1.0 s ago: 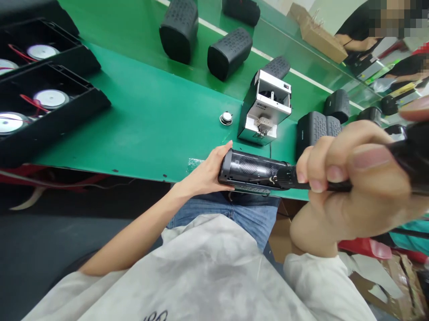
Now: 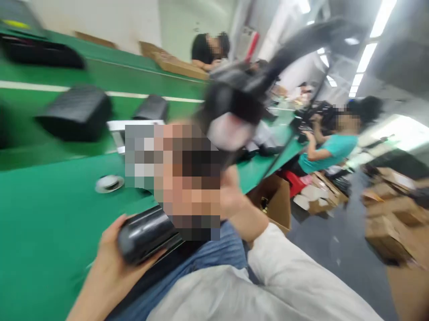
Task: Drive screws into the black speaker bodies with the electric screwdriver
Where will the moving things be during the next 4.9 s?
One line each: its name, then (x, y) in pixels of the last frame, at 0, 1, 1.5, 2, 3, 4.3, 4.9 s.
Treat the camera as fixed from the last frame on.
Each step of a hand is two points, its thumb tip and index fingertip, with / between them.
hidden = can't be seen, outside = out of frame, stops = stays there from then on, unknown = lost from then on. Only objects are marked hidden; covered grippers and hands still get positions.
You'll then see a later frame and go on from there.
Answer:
black electric screwdriver: (218, 129) (164, 76) (192, 125) (225, 183) hidden hidden hidden
black speaker body: (154, 232) (185, 215) (186, 214) (185, 219) (184, 216) stops
left hand: (168, 244)/(135, 206) (167, 250)/(135, 213) stops
right hand: (227, 112)/(261, 86) (121, 88)/(156, 93) unknown

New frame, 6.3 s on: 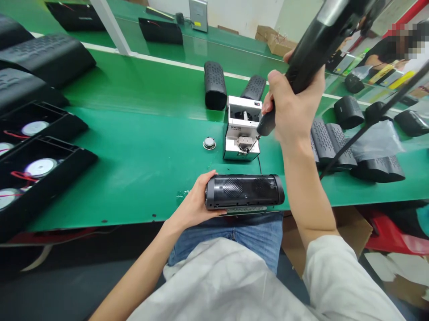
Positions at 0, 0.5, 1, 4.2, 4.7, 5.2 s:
black electric screwdriver: (305, 61) (340, 119) (386, 192) (320, 195) (385, 205) (364, 152)
black speaker body: (245, 192) (240, 189) (240, 189) (190, 81) stops
black speaker body: (48, 60) hidden hidden (176, 92) (245, 191) (249, 186)
left hand: (223, 210)/(216, 171) (224, 209)/(213, 169) (224, 208)/(214, 170) (169, 78)/(156, 90) (227, 200)/(230, 179) (218, 190)/(239, 173)

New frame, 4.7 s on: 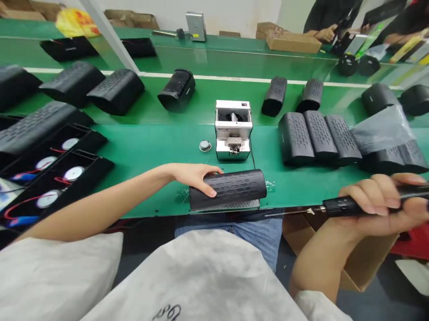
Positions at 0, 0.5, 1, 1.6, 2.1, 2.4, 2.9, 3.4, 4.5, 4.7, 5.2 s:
black electric screwdriver: (375, 201) (331, 145) (252, 48) (206, 95) (138, 87) (172, 120) (173, 118) (248, 63) (195, 93) (184, 91) (193, 120)
black speaker body: (229, 189) (237, 183) (226, 194) (230, 194) (229, 194) (231, 198) (228, 196) (224, 186) (227, 193) stops
left hand: (214, 198)/(223, 179) (212, 189)/(228, 172) (212, 208)/(203, 170) (217, 213)/(201, 171) (218, 214)/(202, 173) (223, 224)/(205, 175) (222, 222)/(205, 175) (214, 205)/(195, 172) (216, 213)/(198, 173) stops

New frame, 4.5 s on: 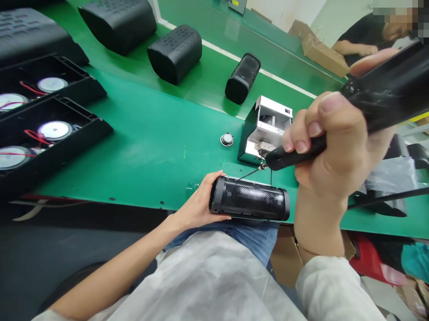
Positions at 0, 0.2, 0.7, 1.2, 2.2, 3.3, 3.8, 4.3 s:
black electric screwdriver: (362, 111) (341, 102) (310, 135) (422, 125) (370, 92) (360, 97) (380, 146) (355, 165)
right hand: (319, 101)/(359, 72) (268, 123)/(294, 110) (251, 142)/(275, 139) (363, 98)/(407, 86) (330, 85)/(358, 82) (336, 84)/(354, 81) (390, 116)/(420, 99) (321, 162)/(349, 152)

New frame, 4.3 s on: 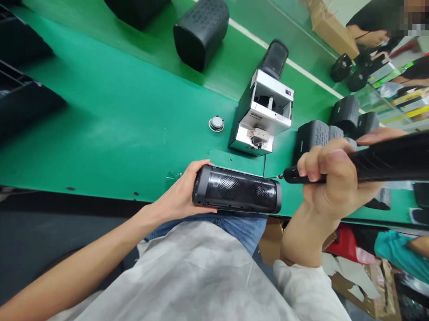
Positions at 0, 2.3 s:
black electric screwdriver: (365, 163) (396, 164)
right hand: (322, 157)/(359, 146) (376, 149)/(410, 139)

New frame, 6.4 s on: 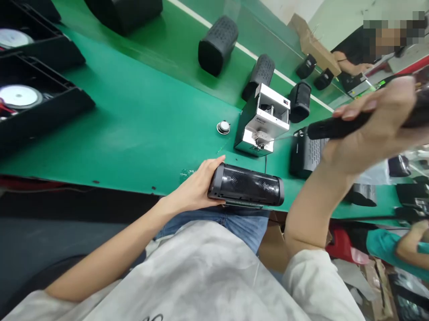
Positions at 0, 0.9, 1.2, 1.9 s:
black electric screwdriver: (375, 118) hidden hidden (329, 215)
left hand: (224, 200)/(224, 157) (230, 204)/(227, 157) (228, 209)/(227, 157) (228, 206)/(228, 161)

